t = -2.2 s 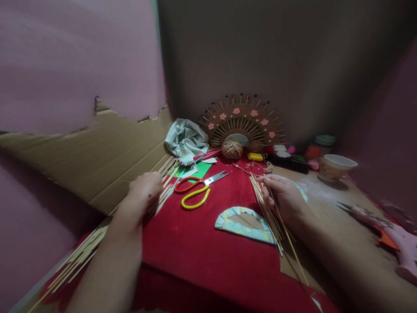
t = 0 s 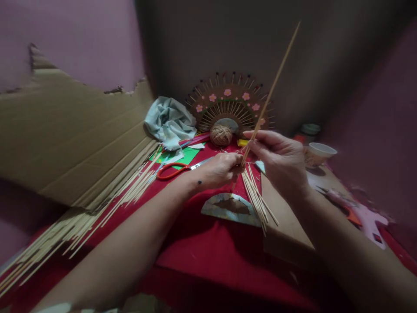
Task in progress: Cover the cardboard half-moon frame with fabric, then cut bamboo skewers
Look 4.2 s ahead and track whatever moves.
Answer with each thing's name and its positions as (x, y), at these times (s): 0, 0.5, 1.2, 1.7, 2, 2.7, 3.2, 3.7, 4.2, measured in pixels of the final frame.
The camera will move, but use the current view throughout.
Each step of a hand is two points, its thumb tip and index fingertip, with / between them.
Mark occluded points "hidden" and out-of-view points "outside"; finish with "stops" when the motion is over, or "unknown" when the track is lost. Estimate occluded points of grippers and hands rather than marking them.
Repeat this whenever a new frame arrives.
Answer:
red and yellow handled scissors: (182, 170) (182, 170) (182, 170) (182, 170) (182, 170) (182, 170) (182, 170) (187, 165) (203, 166)
bamboo skewer: (251, 143) (248, 150) (247, 151) (243, 156) (246, 154) (263, 156) (257, 198) (263, 205) (277, 217)
bamboo skewer: (268, 99) (263, 106) (261, 115) (254, 122) (254, 124) (280, 107) (254, 184) (255, 192) (267, 188)
left hand: (243, 170)/(242, 175) (235, 180)/(237, 184) (234, 183)/(232, 187) (234, 185)/(233, 187) (232, 185)/(232, 186) (247, 189)/(242, 195) (210, 176)/(210, 176) (184, 173)/(182, 164) (201, 175)/(211, 163)
right hand: (249, 141)/(245, 135) (246, 145)/(242, 145) (245, 145)/(242, 146) (245, 145)/(241, 146) (251, 138)/(243, 130) (268, 130)/(262, 133) (245, 157)/(245, 160) (246, 175)/(243, 179) (261, 167)/(253, 168)

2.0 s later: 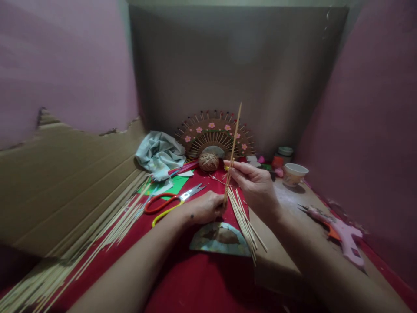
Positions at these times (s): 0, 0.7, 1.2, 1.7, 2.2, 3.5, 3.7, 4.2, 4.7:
red and yellow handled scissors: (175, 200) (175, 200) (175, 200) (177, 196) (189, 198) (201, 208) (200, 210) stops
bamboo skewer: (227, 183) (237, 187) (243, 225) (248, 231) (261, 243) (258, 250) (258, 250) (260, 249) (258, 245)
bamboo skewer: (233, 156) (248, 145) (239, 210) (240, 219) (250, 214) (240, 217) stops
left hand: (221, 212)/(221, 214) (233, 216)/(229, 223) (198, 206)/(199, 206) (174, 205)/(172, 194) (190, 206)/(199, 192) (198, 218)/(211, 202) (202, 221)/(212, 216) (187, 226)/(199, 223) (196, 223)/(203, 222)
right hand: (229, 170)/(223, 163) (238, 166)/(234, 168) (229, 185)/(229, 187) (230, 202)/(228, 206) (243, 193)/(237, 195) (238, 208)/(232, 215) (236, 209)/(231, 216) stops

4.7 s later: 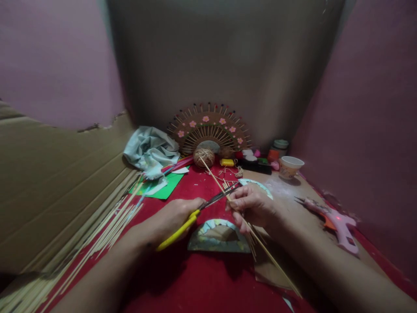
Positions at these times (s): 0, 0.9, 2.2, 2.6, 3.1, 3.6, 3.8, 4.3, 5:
red and yellow handled scissors: (197, 211) (186, 202) (192, 204) (193, 205) (195, 205) (197, 205) (197, 208) stops
bamboo skewer: (259, 243) (247, 203) hidden hidden hidden hidden hidden hidden hidden
bamboo skewer: (240, 213) (232, 201) (230, 200) (232, 202) stops
left hand: (193, 222)/(200, 221) (188, 212)/(195, 211) (183, 215)/(193, 209) (184, 214)/(193, 211) (193, 210)/(199, 208) (186, 216)/(196, 214) (186, 220)/(196, 215) (195, 216)/(202, 214) (188, 221)/(199, 213)
right hand: (232, 205)/(231, 211) (232, 177)/(232, 181) (219, 194)/(220, 198) (221, 193)/(222, 203) (222, 192)/(223, 198) (223, 193)/(222, 198) (221, 193)/(221, 198) (224, 190)/(223, 196) (227, 193)/(224, 198)

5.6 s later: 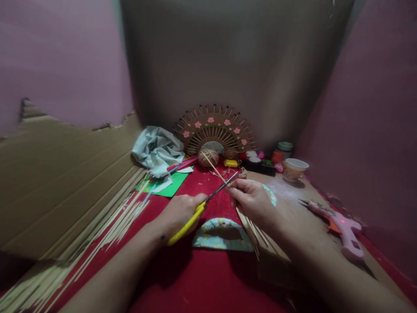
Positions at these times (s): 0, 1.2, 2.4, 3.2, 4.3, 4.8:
red and yellow handled scissors: (203, 204) (196, 199) (177, 201) stops
bamboo skewer: (239, 202) (254, 198) (219, 205) (241, 237) (257, 224) (258, 227)
left hand: (198, 212)/(204, 208) (199, 203)/(199, 201) (211, 197)/(211, 195) (214, 195)/(213, 201) (152, 192)/(148, 196) (132, 209)/(131, 204)
right hand: (226, 188)/(231, 198) (238, 180)/(239, 184) (219, 207)/(215, 209) (220, 199)/(217, 203) (237, 184)/(236, 184) (237, 184)/(237, 184)

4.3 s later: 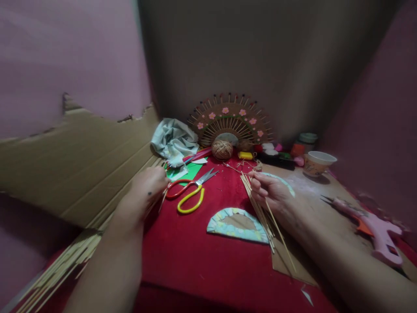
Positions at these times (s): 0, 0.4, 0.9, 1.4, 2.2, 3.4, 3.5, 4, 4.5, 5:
bamboo skewer: (272, 216) (273, 219) (273, 219) (270, 215) (259, 156) (256, 163) (253, 164) (251, 167) stops
bamboo skewer: hidden hidden hidden hidden (239, 124) (271, 127) (265, 123) (261, 125) (260, 125) (253, 134)
left hand: (169, 180)/(165, 183) (152, 194)/(152, 189) unknown
right hand: (252, 175)/(251, 175) (252, 175)/(252, 175) (252, 175)/(251, 175) (255, 172)/(254, 172) (262, 139)/(259, 142) (255, 147)/(252, 152) (257, 147)/(252, 151) (253, 150)/(249, 151) (251, 151)/(245, 148) (248, 151)/(243, 149)

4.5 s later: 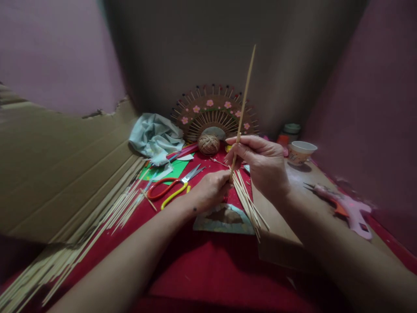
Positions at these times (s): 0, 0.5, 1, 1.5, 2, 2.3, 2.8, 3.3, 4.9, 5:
red and yellow handled scissors: (177, 186) (177, 186) (177, 186) (177, 186) (175, 187) (177, 177) (195, 189) (198, 195) hidden hidden
bamboo skewer: (233, 162) (232, 161) (231, 162) (245, 202) (251, 215) (258, 220) (268, 226) (268, 234) (258, 189) (255, 187)
bamboo skewer: (242, 116) (235, 125) (235, 126) (239, 171) (246, 206) (251, 206) (254, 199) (248, 200) hidden hidden
left hand: (231, 186)/(232, 190) (228, 187)/(229, 192) (229, 187)/(229, 191) (194, 181)/(188, 178) (182, 191)/(175, 184) (181, 190)/(181, 175) (198, 197)/(208, 182) (200, 204)/(214, 188) unknown
right hand: (232, 144)/(226, 141) (229, 144)/(225, 141) (228, 144)/(225, 147) (232, 151)/(233, 155) (233, 184)/(233, 184) (235, 184)/(236, 184) (247, 180)/(243, 183) (243, 193)/(239, 198) (240, 155)/(242, 158) (238, 155)/(239, 158)

